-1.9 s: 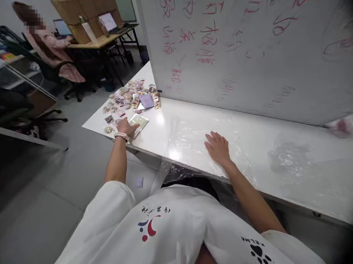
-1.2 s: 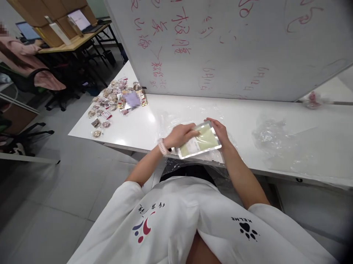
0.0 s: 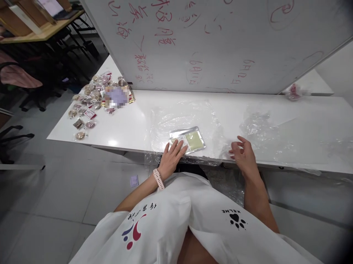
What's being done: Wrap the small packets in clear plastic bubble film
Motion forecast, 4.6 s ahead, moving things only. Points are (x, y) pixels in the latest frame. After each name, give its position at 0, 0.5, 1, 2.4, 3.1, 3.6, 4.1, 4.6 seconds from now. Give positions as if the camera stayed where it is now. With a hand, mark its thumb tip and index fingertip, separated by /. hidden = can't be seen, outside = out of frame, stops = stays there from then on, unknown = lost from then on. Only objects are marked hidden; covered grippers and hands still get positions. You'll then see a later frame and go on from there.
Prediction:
green and silver foil pouch: (188, 140) (188, 141) (188, 143) (182, 132) (178, 128) (180, 128) (186, 128) (185, 129)
clear plastic film sheet: (186, 132) (186, 132) (185, 132) (187, 124) (188, 124) (185, 124) (195, 123) (185, 121)
left hand: (175, 157)/(188, 146) (181, 153)/(184, 150) (182, 146)/(183, 146) (171, 123)/(175, 118) (170, 122)/(170, 119) (158, 130)/(159, 128) (189, 128)/(184, 120) (189, 135)/(186, 122)
right hand: (232, 143)/(233, 139) (235, 137)/(228, 140) (187, 136)/(184, 131) (191, 133)/(187, 131) (179, 133)/(176, 125) (179, 135)/(177, 126) (196, 138)/(192, 133) (185, 132)/(181, 123)

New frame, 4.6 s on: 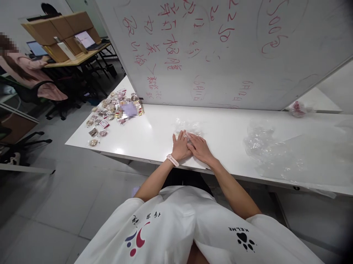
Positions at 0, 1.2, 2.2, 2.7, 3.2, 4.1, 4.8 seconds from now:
green and silver foil pouch: (189, 141) (191, 139) (343, 99) (328, 101) (315, 102) (307, 108) (307, 108)
clear plastic film sheet: (189, 133) (191, 139) (346, 100) (329, 101) (315, 102) (307, 108) (307, 108)
clear plastic film sheet: (262, 143) (262, 143) (262, 143) (262, 143) (262, 143) (183, 145) (175, 151)
left hand: (193, 147)/(190, 134) (182, 131)/(180, 132) (185, 129)/(184, 126) (186, 130)/(185, 127) (186, 129)/(185, 127) (165, 144)/(161, 130) (144, 124)/(138, 116)
right hand: (189, 144)/(185, 135) (193, 138)/(198, 135) (346, 100)/outside unknown

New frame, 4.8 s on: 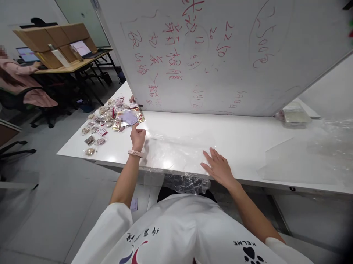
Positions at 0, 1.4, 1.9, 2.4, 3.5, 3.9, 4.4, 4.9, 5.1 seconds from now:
clear plastic film sheet: (178, 158) (197, 150) stops
silver foil pouch: hidden hidden (131, 116) (132, 113) (155, 130) (155, 130) (156, 129) (142, 117) (116, 115)
left hand: (146, 131)/(140, 124) (130, 120)/(121, 120) (134, 122)/(128, 119) (124, 110)/(125, 111) (120, 132)/(114, 130) (130, 128)/(132, 126) (151, 132)/(148, 123) (140, 118)/(139, 120) (118, 114)/(118, 116)
right hand: (202, 165)/(203, 153) (188, 148)/(186, 141) stops

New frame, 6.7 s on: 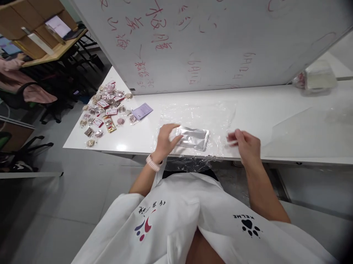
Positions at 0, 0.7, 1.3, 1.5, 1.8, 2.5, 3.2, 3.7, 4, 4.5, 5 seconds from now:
clear plastic film sheet: (196, 133) (196, 129) (194, 120) (194, 122) (193, 123) (186, 135) (196, 135) (197, 136) (191, 130) (196, 160) (211, 177)
silver foil pouch: (192, 138) (192, 138) (192, 132) (192, 131) (191, 128) (187, 134) (186, 132) (187, 136) (185, 132) (195, 164) (212, 180)
left hand: (179, 137)/(179, 131) (160, 140)/(162, 147) (180, 137)/(182, 130) (181, 131)/(178, 135) (181, 127)/(173, 121) (158, 126)/(158, 125) (177, 123)/(174, 125) (187, 132)/(184, 133) (178, 132)/(177, 133) (188, 147)/(191, 157) (215, 169)/(212, 173)
right hand: (234, 132)/(228, 137) (217, 146)/(210, 151) (204, 136)/(200, 130) (204, 128)/(205, 134) (201, 119)/(202, 118) (197, 135)/(197, 135) (198, 135)/(193, 128) (197, 137)/(192, 130) (203, 145)/(208, 132) (203, 170)/(198, 163) (228, 183)/(216, 174)

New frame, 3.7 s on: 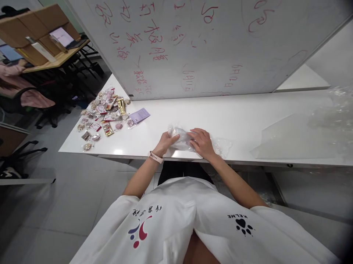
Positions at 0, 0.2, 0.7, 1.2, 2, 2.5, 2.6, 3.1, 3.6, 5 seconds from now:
clear plastic film sheet: (192, 140) (186, 134) (191, 162) (205, 179) (288, 88) stops
silver foil pouch: (182, 139) (181, 136) (189, 166) (205, 181) (288, 89) stops
clear plastic film sheet: hidden hidden hidden hidden hidden outside outside outside (197, 142) (201, 139)
left hand: (182, 135)/(179, 136) (173, 136)/(173, 136) (182, 148)/(185, 159) (208, 170)/(206, 174) (171, 138)/(170, 135) (171, 138)/(170, 135) (171, 138)/(171, 135) (173, 136)/(173, 135) (169, 144)/(168, 144) (115, 124)/(114, 120)
right hand: (192, 141)/(187, 134) (198, 148)/(202, 136) (196, 171)/(193, 164) (219, 182)/(209, 175) (291, 80)/(300, 80) unknown

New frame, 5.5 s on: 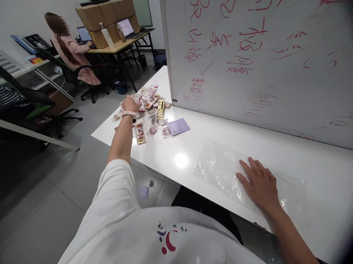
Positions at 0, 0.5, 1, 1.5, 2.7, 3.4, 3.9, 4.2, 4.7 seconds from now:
clear plastic film sheet: (248, 180) (248, 180) (248, 180) (248, 180) (250, 187) (255, 182) (253, 180) (254, 181) (256, 180)
small red and white packet: (136, 103) (178, 134) (255, 192) (256, 192) (259, 202) (255, 196) (252, 193) (252, 193) (251, 190)

